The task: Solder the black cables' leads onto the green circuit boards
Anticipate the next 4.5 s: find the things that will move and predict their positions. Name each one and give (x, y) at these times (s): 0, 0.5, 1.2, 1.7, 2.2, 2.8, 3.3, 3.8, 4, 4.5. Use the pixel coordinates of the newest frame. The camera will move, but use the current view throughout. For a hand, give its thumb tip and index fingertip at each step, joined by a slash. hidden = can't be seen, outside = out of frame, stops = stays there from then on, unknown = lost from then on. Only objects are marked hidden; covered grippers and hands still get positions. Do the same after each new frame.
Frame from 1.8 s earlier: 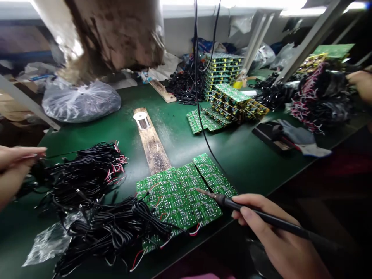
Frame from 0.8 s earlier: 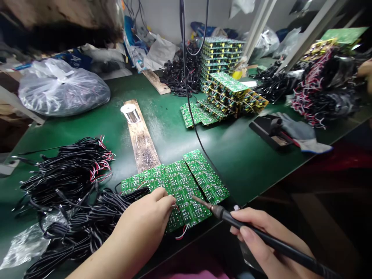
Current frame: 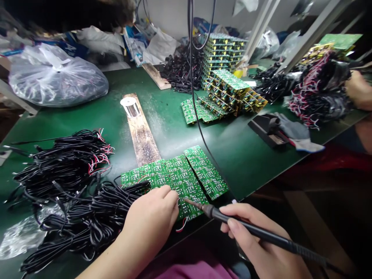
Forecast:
black soldering iron: (247, 228) (242, 226) (245, 225) (252, 209) (176, 152) (167, 147) (166, 145) (220, 170) (246, 194) (248, 213)
left hand: (174, 200)/(171, 209) (172, 201)/(171, 210) (172, 201)/(171, 210) (166, 204)/(170, 209) (170, 202)/(170, 211) (168, 202)/(171, 204) (167, 201)/(171, 202) (167, 198)/(169, 205) (171, 200)/(173, 206) (174, 201)/(174, 206)
right hand: (233, 219)/(223, 214) (225, 218)/(217, 212) (233, 219)/(224, 209) (233, 203)/(225, 194) (162, 150)/(156, 149) (153, 147)/(150, 145) (152, 145)/(150, 143) (205, 166)/(199, 157) (235, 189)/(228, 183) (232, 206)/(224, 208)

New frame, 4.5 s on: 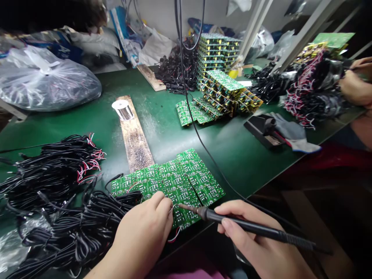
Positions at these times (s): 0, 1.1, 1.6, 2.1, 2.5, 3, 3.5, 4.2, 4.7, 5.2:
black soldering iron: (241, 224) (242, 230) (250, 232) (268, 220) (233, 201) (183, 194) (215, 197) (220, 205) (217, 203) (215, 208)
coiled black cable with leads: (174, 207) (171, 208) (172, 208) (160, 206) stops
left hand: (167, 209)/(167, 215) (167, 209)/(167, 217) (167, 209)/(166, 218) (146, 213)/(156, 215) (157, 191)/(157, 198) (159, 195)/(160, 200) (159, 190)/(160, 197) (160, 191)/(160, 198) (160, 191)/(159, 200) (159, 192)/(158, 201)
right hand: (225, 216)/(217, 218) (232, 222)/(223, 216) (238, 224)/(230, 216) (256, 212)/(248, 202) (220, 197)/(215, 190) (175, 192)/(165, 178) (204, 195)/(200, 187) (210, 197)/(204, 195) (206, 195)/(201, 195) (204, 203)/(201, 198)

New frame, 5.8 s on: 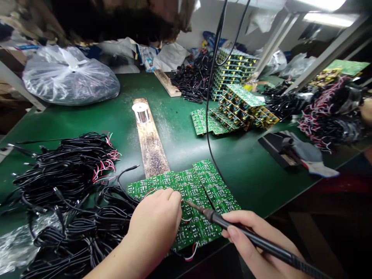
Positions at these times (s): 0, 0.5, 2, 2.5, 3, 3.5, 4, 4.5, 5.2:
black soldering iron: (247, 234) (253, 233) (251, 228) (262, 229) (275, 238) (227, 197) (203, 191) (235, 206) (231, 206)
coiled black cable with leads: hidden hidden hidden hidden hidden (180, 190) (178, 186) (177, 182) (178, 185)
left hand: (177, 201)/(176, 211) (177, 201)/(175, 211) (180, 204)/(181, 211) (180, 203)/(180, 209) (177, 205)/(175, 198) (182, 191)/(180, 200) (178, 187)/(178, 194) (174, 182)/(171, 189) (174, 183)/(170, 190)
right hand: (233, 226)/(227, 220) (240, 223)/(233, 217) (234, 217)/(229, 214) (248, 221)/(242, 213) (259, 229)/(252, 220) (214, 193)/(211, 182) (192, 186)/(184, 173) (222, 200)/(216, 193) (217, 201)/(211, 196)

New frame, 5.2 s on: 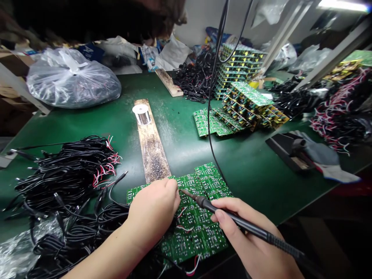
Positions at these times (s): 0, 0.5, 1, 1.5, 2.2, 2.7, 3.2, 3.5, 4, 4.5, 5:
black soldering iron: (235, 220) (240, 218) (218, 175) (185, 170) (189, 173) (235, 219) (234, 221) (238, 219) (242, 220) (258, 229) (270, 234)
right hand: (220, 213)/(213, 207) (227, 213)/(221, 206) (205, 172)/(199, 167) (173, 167)/(170, 161) (179, 169)/(176, 164) (223, 210)/(215, 207) (222, 212)/(214, 208) (230, 211)/(221, 206) (231, 212)/(223, 205) (244, 219)/(236, 211) (256, 223)/(246, 215)

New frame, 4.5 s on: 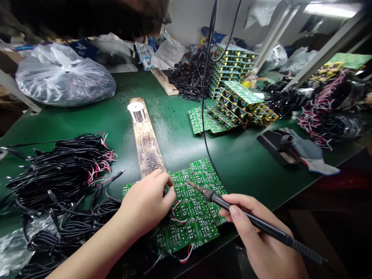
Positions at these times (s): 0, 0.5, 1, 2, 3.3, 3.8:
black soldering iron: (244, 215) (255, 219) (253, 215) (232, 204) (264, 209) (268, 213)
coiled black cable with leads: (171, 186) hidden hidden hidden hidden (164, 193)
left hand: (170, 186)/(169, 191) (171, 187)/(168, 196) (174, 179)/(169, 186) (172, 187)/(169, 194) (173, 186)/(170, 194) (128, 220)/(131, 181)
right hand: (232, 207)/(225, 200) (243, 210)/(234, 203) (238, 207)/(232, 200) (216, 198)/(210, 193) (248, 201)/(241, 190) (256, 208)/(257, 194)

